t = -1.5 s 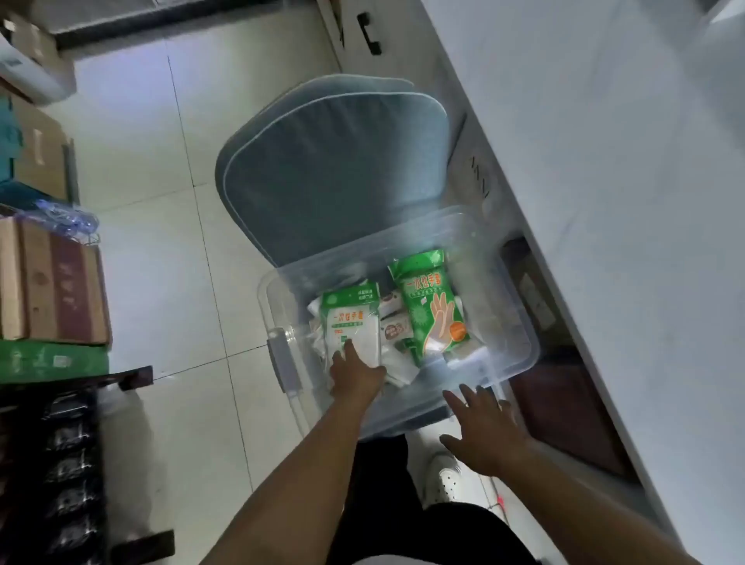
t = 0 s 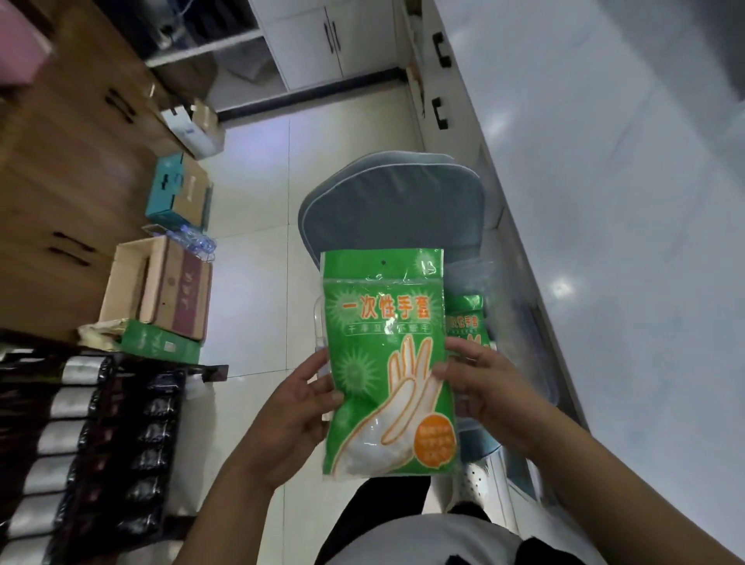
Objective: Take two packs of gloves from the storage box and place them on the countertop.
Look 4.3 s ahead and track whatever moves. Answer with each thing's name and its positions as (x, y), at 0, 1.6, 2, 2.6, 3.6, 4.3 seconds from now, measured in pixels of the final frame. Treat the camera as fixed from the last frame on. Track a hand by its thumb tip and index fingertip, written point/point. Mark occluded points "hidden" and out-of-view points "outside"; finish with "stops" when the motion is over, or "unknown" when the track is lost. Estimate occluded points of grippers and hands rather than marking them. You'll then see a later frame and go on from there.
green pack of disposable gloves: (387, 361) (681, 344) (683, 342) (683, 342) hidden hidden
green pack of disposable gloves with price sticker: (466, 326) (466, 326) (462, 328) (456, 330) outside outside
left hand: (344, 400)/(347, 350) (452, 366)/(435, 359) unknown
right hand: (433, 373)/(419, 352) (619, 370)/(675, 349) (600, 391)/(651, 363) (603, 396)/(643, 365) outside outside

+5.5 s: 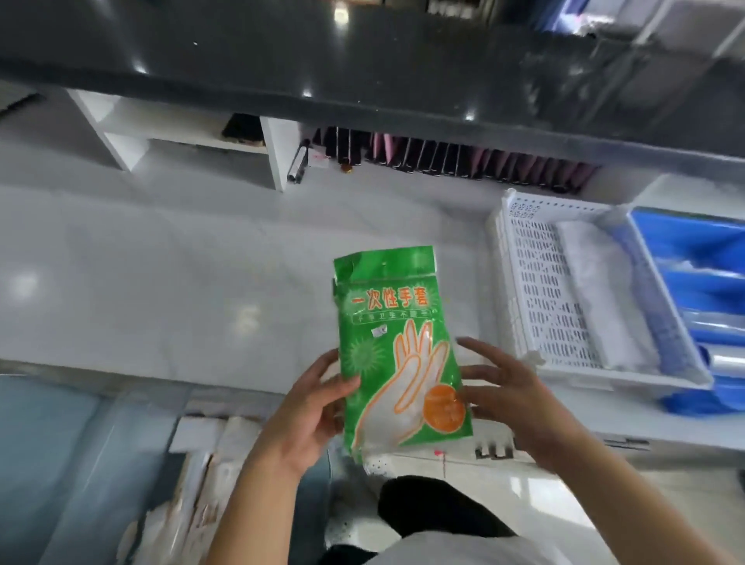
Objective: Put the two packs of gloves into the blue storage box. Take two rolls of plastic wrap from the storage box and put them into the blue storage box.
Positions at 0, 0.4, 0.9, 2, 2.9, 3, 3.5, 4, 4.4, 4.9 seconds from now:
green pack of disposable gloves: (396, 353) (589, 331) outside (715, 262) (722, 230) hidden hidden hidden hidden hidden
green pack of disposable gloves with price sticker: (399, 347) (586, 326) outside (691, 263) (683, 233) stops
plastic wrap roll with printed label: hidden hidden hidden hidden hidden hidden hidden (203, 514) (203, 514) (203, 530)
left hand: (366, 384)/(360, 353) (537, 376)/(520, 321) outside (692, 326)/(711, 288) (697, 319)/(685, 283) (719, 305)/(704, 268) (463, 549)/(415, 499) outside outside outside
right hand: (455, 397)/(452, 344) (645, 361)/(616, 347) outside outside/(720, 247) (706, 259)/(697, 238) (714, 272)/(702, 258) (526, 510)/(492, 448) outside (190, 562)/(182, 536) (216, 508)/(196, 521)

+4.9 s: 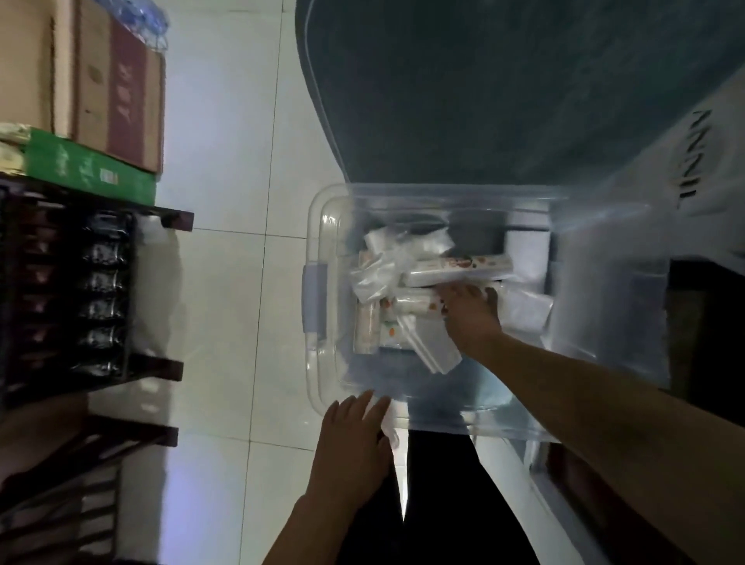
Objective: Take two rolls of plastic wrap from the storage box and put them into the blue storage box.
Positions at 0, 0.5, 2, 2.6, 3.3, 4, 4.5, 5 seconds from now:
plastic wrap roll with printed label: (433, 303) (417, 320) (349, 389) (331, 437) outside outside hidden hidden
plastic wrap roll with printed label: (456, 269) (456, 269) (437, 273) (457, 377) outside outside outside outside
left hand: (392, 425)/(391, 386) (396, 378)/(380, 340) (351, 385)/(344, 363) (337, 445)/(326, 389) outside unknown
right hand: (456, 316)/(440, 291) (433, 340)/(431, 317) (466, 281)/(457, 264) (437, 415)/(459, 383) outside unknown

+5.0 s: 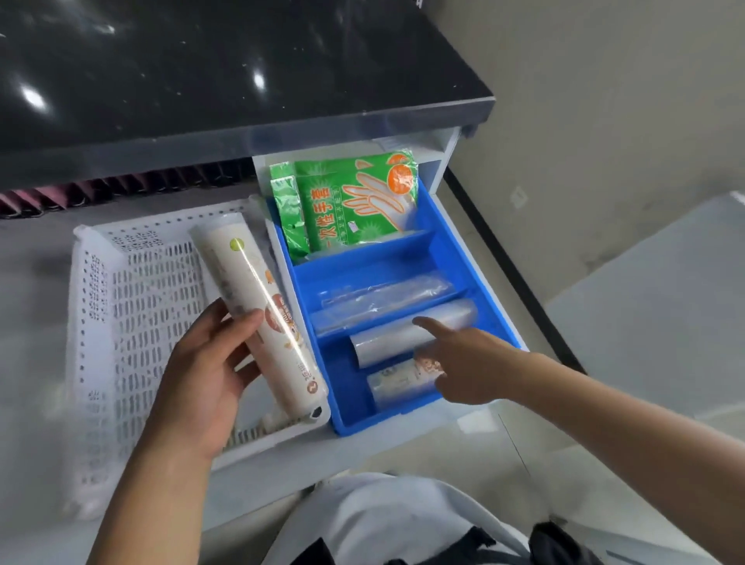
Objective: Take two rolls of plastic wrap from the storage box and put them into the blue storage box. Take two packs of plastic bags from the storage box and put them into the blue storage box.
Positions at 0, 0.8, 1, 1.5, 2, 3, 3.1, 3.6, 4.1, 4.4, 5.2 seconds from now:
plastic wrap roll with printed label: (260, 317) (425, 350) (435, 345) (440, 335) (463, 344) hidden hidden hidden hidden hidden hidden
plastic wrap roll with printed label: (417, 377) (436, 364) (436, 364) (436, 364) (436, 364) hidden hidden hidden hidden hidden hidden
left hand: (254, 320)/(262, 289) (452, 358)/(441, 328) (454, 356)/(445, 321) (453, 349)/(455, 302) (461, 368)/(445, 306) outside outside outside outside outside outside
right hand: (441, 372)/(410, 356) (444, 403)/(460, 362) (443, 408)/(463, 363) (463, 426)/(465, 371) (490, 456)/(473, 401) outside outside outside outside outside outside

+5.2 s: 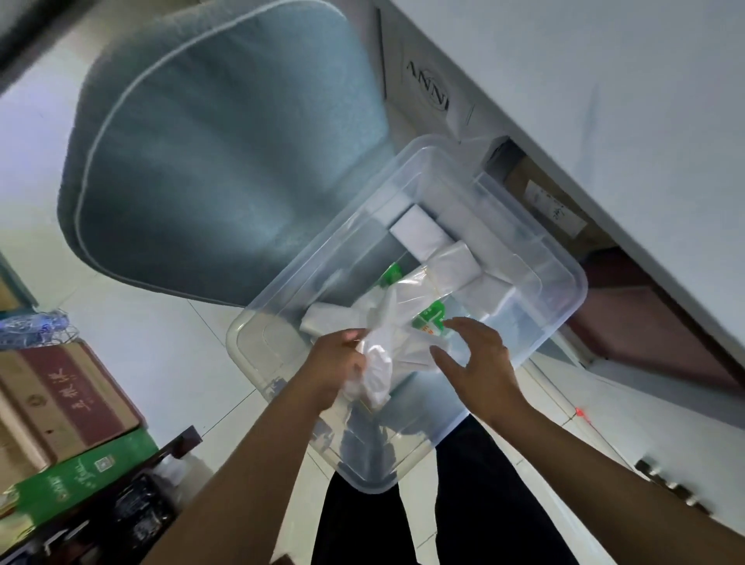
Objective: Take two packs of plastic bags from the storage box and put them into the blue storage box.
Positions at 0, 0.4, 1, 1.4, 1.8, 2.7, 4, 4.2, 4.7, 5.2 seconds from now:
banded pack of clear plastic bags: (377, 347) (453, 391) (501, 390) (509, 390) (516, 390) outside hidden hidden hidden hidden
banded pack of clear plastic bags: (432, 280) (432, 280) (435, 277) (433, 283) (422, 309) hidden hidden hidden hidden hidden
left hand: (365, 364)/(373, 337) (426, 453)/(441, 389) (431, 298)/(422, 278) (417, 282)/(420, 272) (410, 314)/(412, 300) unknown
right hand: (433, 346)/(444, 322) (475, 389)/(464, 372) (533, 397)/(540, 376) (540, 398)/(550, 374) (576, 427)/(582, 390) unknown

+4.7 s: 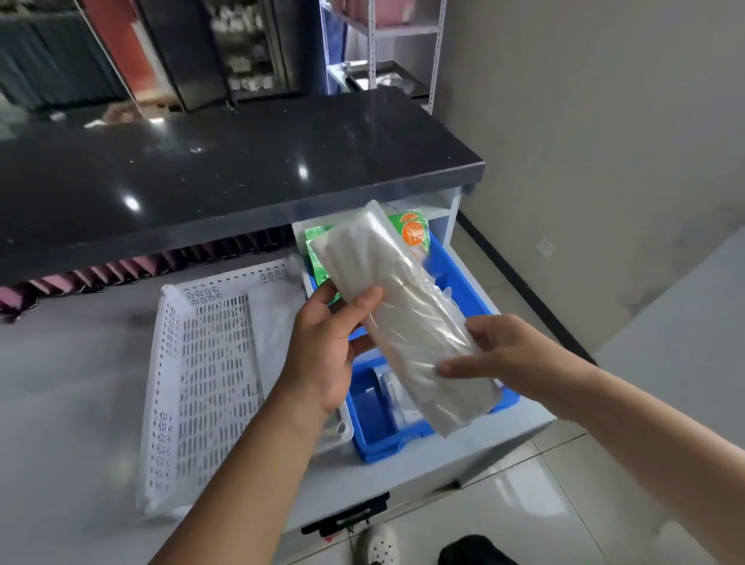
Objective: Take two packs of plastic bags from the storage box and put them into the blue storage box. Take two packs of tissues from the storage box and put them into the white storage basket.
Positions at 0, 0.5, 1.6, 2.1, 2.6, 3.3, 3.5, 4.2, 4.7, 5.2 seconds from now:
banded pack of clear plastic bags: (404, 317) (390, 268) (395, 309) (385, 312) (373, 313) (373, 313) hidden hidden hidden hidden
banded pack of clear plastic bags: (399, 318) (401, 260) (404, 298) (394, 299) (394, 302) hidden hidden hidden hidden hidden
left hand: (376, 289)/(370, 269) (368, 250)/(358, 231) (361, 306)/(371, 296) (351, 308)/(355, 291) (357, 320)/(345, 284) outside outside outside outside outside
right hand: (436, 372)/(445, 360) (458, 295)/(441, 277) (443, 277)/(425, 272) (437, 279)/(419, 271) (442, 296)/(421, 269) outside outside outside outside outside

